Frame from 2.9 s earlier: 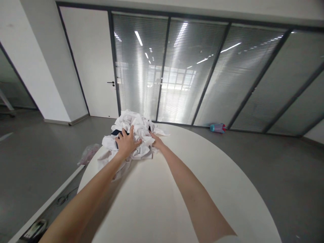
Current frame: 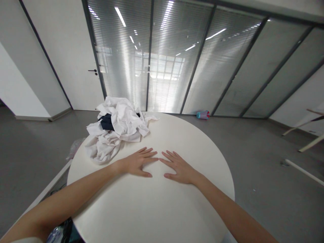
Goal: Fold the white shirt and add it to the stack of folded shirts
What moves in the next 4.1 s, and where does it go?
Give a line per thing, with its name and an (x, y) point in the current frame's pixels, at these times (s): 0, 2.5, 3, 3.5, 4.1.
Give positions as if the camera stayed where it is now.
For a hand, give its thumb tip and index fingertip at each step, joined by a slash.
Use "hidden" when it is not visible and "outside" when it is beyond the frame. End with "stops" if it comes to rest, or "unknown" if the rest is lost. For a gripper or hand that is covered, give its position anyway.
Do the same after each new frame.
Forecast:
white shirt: (127, 119) (161, 151) (153, 162) (158, 177) hidden
left hand: (150, 178)/(160, 159) (141, 148)/(145, 139) unknown
right hand: (165, 177)/(159, 159) (191, 141)/(187, 139) (245, 135)/(240, 136) (198, 144)/(195, 146) unknown

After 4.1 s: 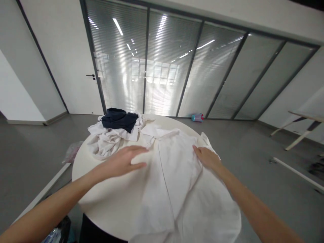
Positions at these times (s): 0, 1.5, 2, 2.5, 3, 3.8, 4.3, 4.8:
white shirt: hidden (174, 168) (174, 173) (173, 176) (176, 177) (165, 182) (161, 171) (159, 164)
dark navy garment: (119, 120) (129, 114) stops
crumpled white garment: (107, 140) (104, 129) (111, 127) stops
left hand: (144, 164)/(148, 153) (131, 128)/(129, 119) (131, 131)/(131, 134) (46, 126)/(44, 131) (92, 129)/(92, 125) unknown

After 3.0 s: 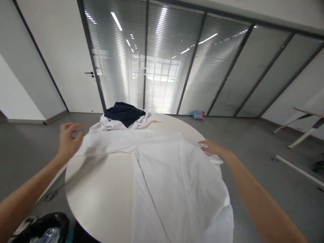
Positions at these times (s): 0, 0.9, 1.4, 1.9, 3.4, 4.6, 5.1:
white shirt: (175, 179) (163, 183) (160, 173) (157, 165) (159, 194) hidden (159, 169)
right hand: (201, 146)/(197, 144) (208, 138)/(205, 137) (174, 133)/(174, 133) (162, 125)/(165, 120) (181, 155)/(181, 149) unknown

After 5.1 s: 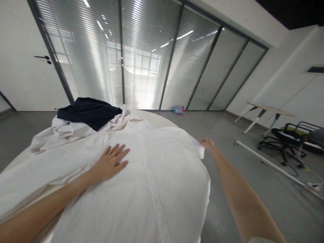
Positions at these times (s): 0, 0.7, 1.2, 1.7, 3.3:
right hand: (198, 138)/(198, 140) (165, 128)/(167, 125) (192, 132)/(192, 132) (200, 151)/(198, 152) (132, 145)/(132, 139)

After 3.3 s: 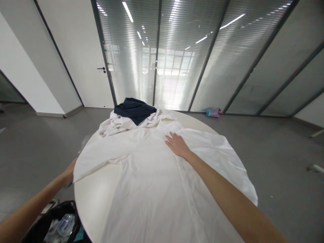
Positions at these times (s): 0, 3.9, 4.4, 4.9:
white shirt: (165, 175) (169, 187) stops
dark navy garment: (134, 109) (152, 143) (151, 144) (153, 142)
left hand: (92, 156)/(94, 157) (164, 131)/(160, 129) (142, 137)/(141, 134) (131, 132)/(129, 133)
right hand: (165, 142)/(165, 136) (177, 127)/(168, 130) (171, 141)/(170, 135) (188, 133)/(185, 129)

